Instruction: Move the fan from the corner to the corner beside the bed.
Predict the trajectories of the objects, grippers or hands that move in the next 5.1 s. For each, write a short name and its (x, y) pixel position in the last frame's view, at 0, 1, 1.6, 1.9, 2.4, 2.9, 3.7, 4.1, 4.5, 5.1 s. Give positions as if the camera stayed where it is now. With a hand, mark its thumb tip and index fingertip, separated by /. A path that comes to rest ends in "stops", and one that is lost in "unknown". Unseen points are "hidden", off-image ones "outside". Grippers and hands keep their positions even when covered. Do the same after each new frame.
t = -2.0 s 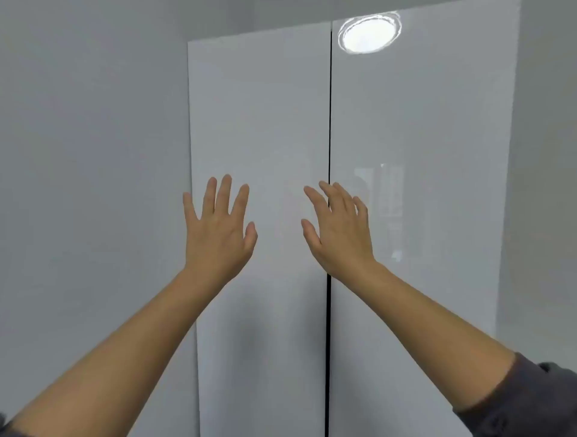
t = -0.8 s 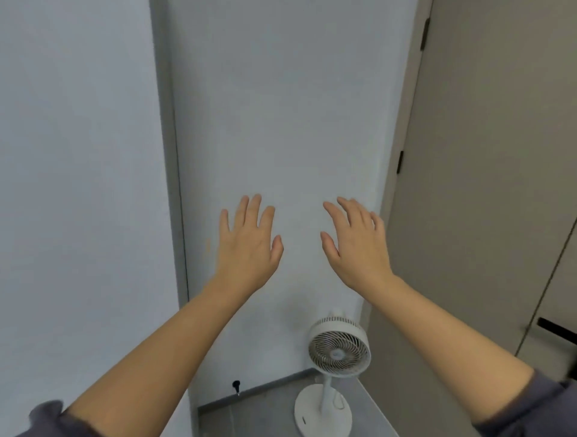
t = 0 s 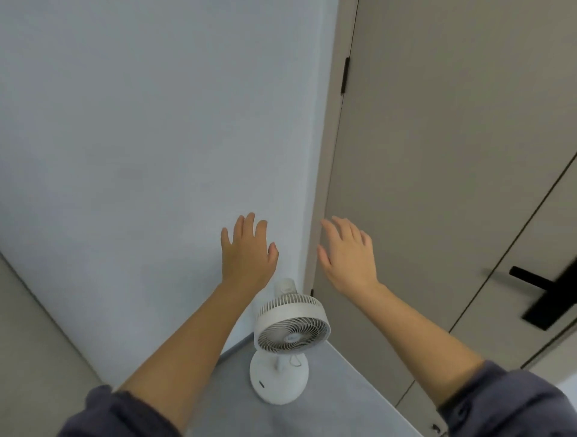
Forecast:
white pedestal fan: (288, 333) (288, 333) (294, 339) (296, 351) (296, 362) (301, 360) (317, 388) outside outside outside
left hand: (270, 242)/(262, 221) (282, 265)/(275, 263) (275, 274)/(278, 289) (272, 279)/(280, 294) (270, 291)/(283, 300) (269, 289)/(282, 301) (258, 336)/(274, 346) (234, 435)/outside outside unknown
right hand: (321, 245)/(325, 223) (307, 267)/(306, 263) (296, 276)/(294, 287) (296, 283)/(292, 298) (295, 286)/(287, 300) (292, 282)/(284, 299) (282, 312)/(281, 335) (265, 393)/(268, 426) outside unknown

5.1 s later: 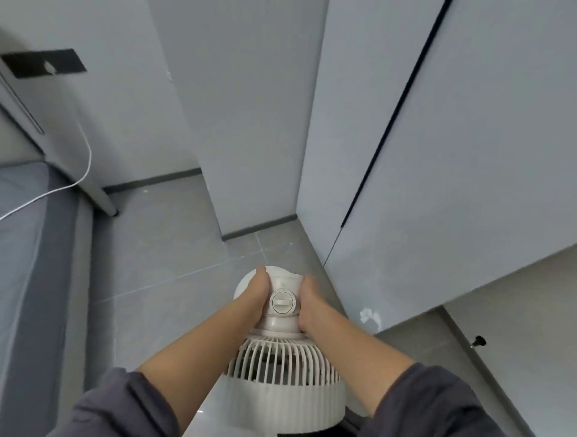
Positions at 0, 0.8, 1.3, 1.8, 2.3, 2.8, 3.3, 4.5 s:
white pedestal fan: (282, 351) (146, 227) (93, 165) (103, 125) (99, 113) (108, 119) (116, 116) (120, 115)
left hand: (263, 265)/(274, 285) (145, 193)/(160, 202) (106, 142)/(124, 153) (107, 109)/(125, 124) (115, 99)/(127, 112) (126, 106)/(134, 121) (133, 104)/(142, 118) (132, 95)/(133, 105)
right hand: (303, 275)/(284, 286) (173, 190)/(158, 199) (132, 144)/(115, 148) (130, 108)/(123, 121) (136, 104)/(132, 117) (145, 110)/(137, 119) (151, 107)/(146, 118) (157, 105)/(152, 108)

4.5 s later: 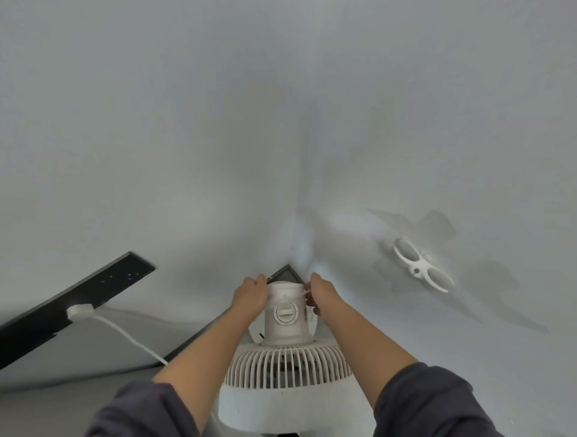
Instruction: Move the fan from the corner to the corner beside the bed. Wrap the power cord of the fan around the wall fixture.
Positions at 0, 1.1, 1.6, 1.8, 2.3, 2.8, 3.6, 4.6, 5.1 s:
fan power cord: (307, 292) (342, 281) (351, 298) (381, 306) (480, 412) outside outside outside outside
left hand: (258, 277)/(256, 287) (318, 262)/(295, 282) (319, 266)/(286, 282) (325, 274)/(283, 297) (416, 394)/(386, 416) (391, 348)/(348, 334) outside (441, 353)/(452, 383) outside
right hand: (313, 279)/(304, 289) (363, 296)/(359, 310) (368, 311)/(365, 321) (394, 309)/(380, 323) (564, 385)/(553, 369) outside unknown

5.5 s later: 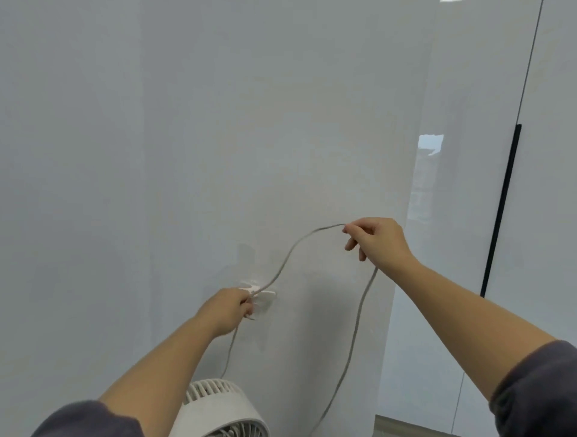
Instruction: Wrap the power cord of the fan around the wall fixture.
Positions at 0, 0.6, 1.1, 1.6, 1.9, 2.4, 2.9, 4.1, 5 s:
fan power cord: (311, 232) (277, 263) (284, 279) (267, 286) (258, 278) (281, 305) (264, 335) (235, 289) (240, 295)
left hand: (245, 305)/(249, 314) (256, 252)/(259, 258) (236, 287)/(237, 303) (232, 289)/(233, 298) (219, 290)/(215, 297) (238, 304)/(230, 306) (261, 318)/(269, 316) (224, 284)/(226, 292) (224, 291)/(219, 314)
right hand: (349, 225)/(344, 236) (290, 275)/(290, 292) (316, 282)/(312, 292) (284, 282)/(285, 286) (288, 280)/(290, 287) (297, 313)/(302, 325) (267, 358)/(264, 372) (253, 292)/(241, 287) (258, 284)/(254, 277)

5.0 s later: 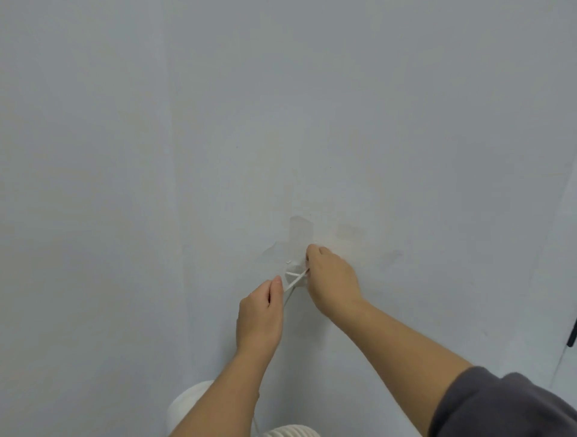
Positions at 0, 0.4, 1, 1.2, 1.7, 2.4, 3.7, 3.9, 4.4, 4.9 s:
fan power cord: (296, 281) (320, 279) (356, 296) (350, 298) (329, 314) (315, 300) (289, 272) (283, 275) (278, 278) (308, 281)
left hand: (275, 276)/(272, 306) (298, 286)/(294, 310) (336, 322)/(348, 325) (331, 328)/(342, 335) (312, 343)/(316, 351) (300, 317)/(305, 331) (275, 266)/(279, 279) (266, 278)/(274, 295) (248, 274)/(273, 300) (282, 278)/(291, 308)
right hand: (317, 267)/(311, 258) (343, 255)/(335, 250) (365, 275)/(343, 275) (366, 275)/(342, 276) (364, 279)/(339, 272) (331, 280)/(317, 273) (326, 273)/(316, 276) (312, 272)/(319, 276) (289, 268)/(314, 271) (327, 259)/(324, 255)

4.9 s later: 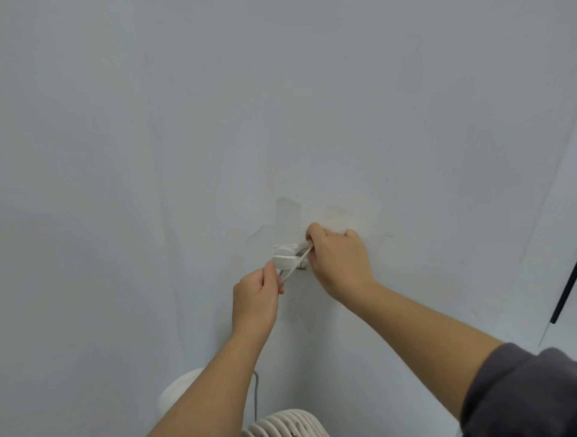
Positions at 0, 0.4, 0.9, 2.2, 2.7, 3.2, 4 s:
fan power cord: (296, 264) (331, 273) (346, 276) (334, 296) (313, 292) (290, 289) (273, 248)
left hand: (268, 261)/(279, 292) (307, 280)/(313, 288) (334, 302)/(333, 306) (308, 309)/(317, 310) (281, 318)/(286, 316) (261, 300)/(262, 319) (261, 241)/(265, 251)
right hand: (315, 241)/(312, 238) (355, 250)/(337, 252) (366, 250)/(335, 252) (330, 271)/(333, 262) (324, 273)/(310, 252) (304, 255)/(294, 251) (311, 254)/(298, 254)

